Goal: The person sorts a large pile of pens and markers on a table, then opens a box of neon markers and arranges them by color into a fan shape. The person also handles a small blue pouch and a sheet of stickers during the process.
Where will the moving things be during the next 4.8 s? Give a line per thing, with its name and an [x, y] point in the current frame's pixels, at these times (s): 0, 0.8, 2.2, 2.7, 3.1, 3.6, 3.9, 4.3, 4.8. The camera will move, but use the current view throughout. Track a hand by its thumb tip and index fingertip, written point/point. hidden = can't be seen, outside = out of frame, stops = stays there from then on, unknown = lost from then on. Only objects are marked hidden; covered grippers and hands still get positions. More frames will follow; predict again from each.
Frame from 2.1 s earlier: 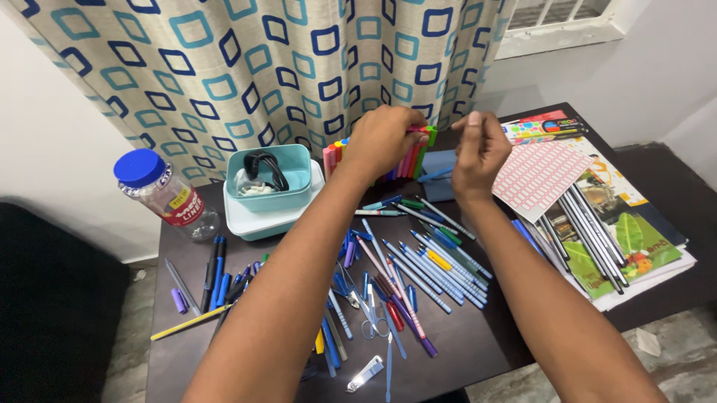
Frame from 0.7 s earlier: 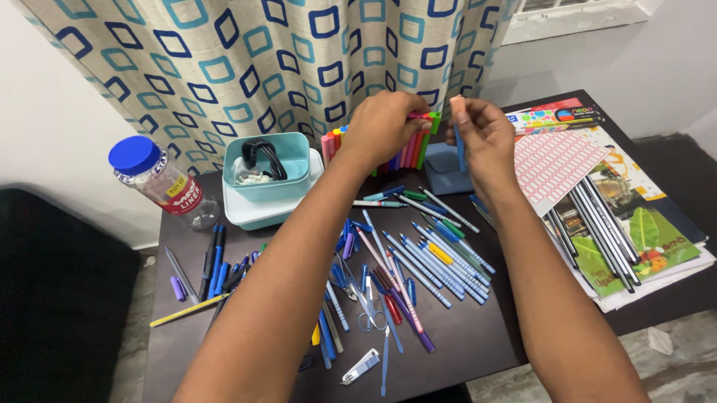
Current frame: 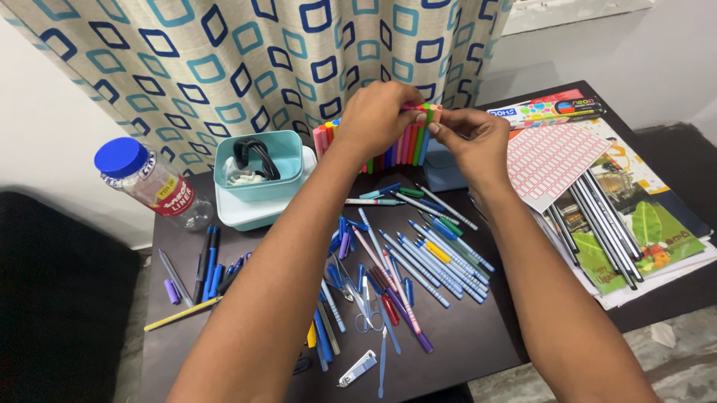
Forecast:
row of linked colorful markers: [379, 148] [380, 145] [377, 162] [368, 164] [365, 162] [370, 171] [382, 168] [389, 159] [367, 166]
blue marker with peach cap: [429, 137] [431, 134] [424, 128] [416, 124] [408, 125] [420, 127] [433, 133] [440, 120] [435, 151]
purple marker with brown cap: [409, 320] [409, 320] [409, 320] [409, 320] [411, 319] [387, 250] [533, 102] [494, 121] [445, 146]
left hand: [425, 117]/[419, 106] [427, 113]/[422, 104] [334, 177]/[330, 156] [330, 174]/[326, 157] [327, 174]/[321, 157] [330, 180]/[326, 162] [342, 176]/[338, 159] [344, 164]/[341, 145] [312, 169]/[303, 155]
right hand: [431, 126]/[433, 116] [430, 127]/[433, 103] [425, 125]/[430, 96] [435, 120]/[458, 105] [373, 286]/[392, 260] [392, 194]/[387, 193] [568, 73]/[547, 84] [465, 106]/[461, 85] [397, 159]/[404, 134]

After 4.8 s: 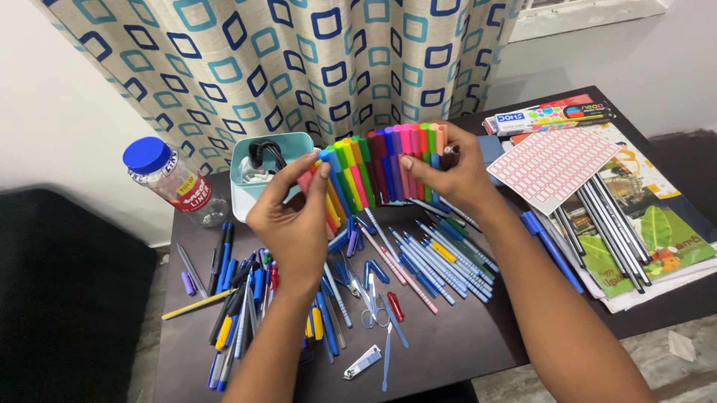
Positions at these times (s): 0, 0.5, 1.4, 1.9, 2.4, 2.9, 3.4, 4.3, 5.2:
row of linked colorful markers: [374, 168] [380, 150] [388, 174] [382, 168] [387, 178] [387, 189] [390, 178] [355, 169] [418, 130]
blue marker with peach cap: [440, 154] [434, 152] [446, 146] [430, 139] [440, 143] [438, 152] [445, 127] [420, 161] [475, 129]
purple marker with brown cap: [450, 150] [438, 157] [457, 145] [469, 126] [450, 144] [447, 149] [456, 124] [417, 162] [473, 132]
left hand: [322, 169]/[314, 155] [362, 148]/[356, 138] [432, 138]/[440, 117] [419, 125]/[418, 109] [429, 123]/[428, 110] [431, 124]/[419, 120] [440, 110]/[432, 87] [289, 193]/[282, 173] [254, 240]/[249, 238]
right hand: [404, 162]/[412, 139] [404, 146]/[419, 139] [419, 146]/[432, 128] [466, 107]/[469, 96] [450, 127]/[455, 112] [446, 135]/[450, 121] [414, 160]/[420, 147] [385, 172]/[390, 162] [433, 135]/[447, 115]

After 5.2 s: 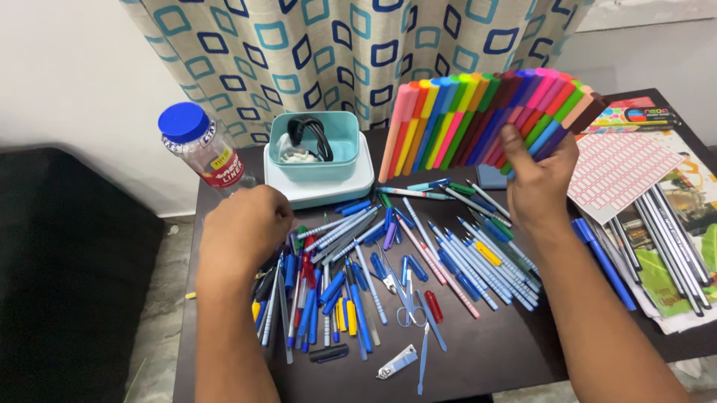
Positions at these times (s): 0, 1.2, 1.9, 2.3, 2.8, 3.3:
row of linked colorful markers: [487, 121] [483, 124] [486, 125] [473, 133] [456, 143] [461, 144]
blue marker with peach cap: [558, 125] [550, 127] [553, 126] [543, 132] [530, 142] [534, 143]
purple marker with brown cap: [569, 129] [561, 130] [565, 129] [553, 135] [542, 145] [546, 146]
red marker: [301, 289] [323, 268] [321, 275] [335, 170] [357, 166] [362, 167]
left hand: [291, 225]/[285, 223] [342, 250]/[329, 235] [359, 262]/[357, 234] [346, 162]/[344, 144] [365, 160]/[361, 144] [372, 161]/[369, 143]
right hand: [506, 128]/[525, 106] [503, 128]/[517, 108] [505, 128]/[518, 106] [497, 137]/[507, 115] [483, 143]/[492, 123] [484, 144]/[498, 124]

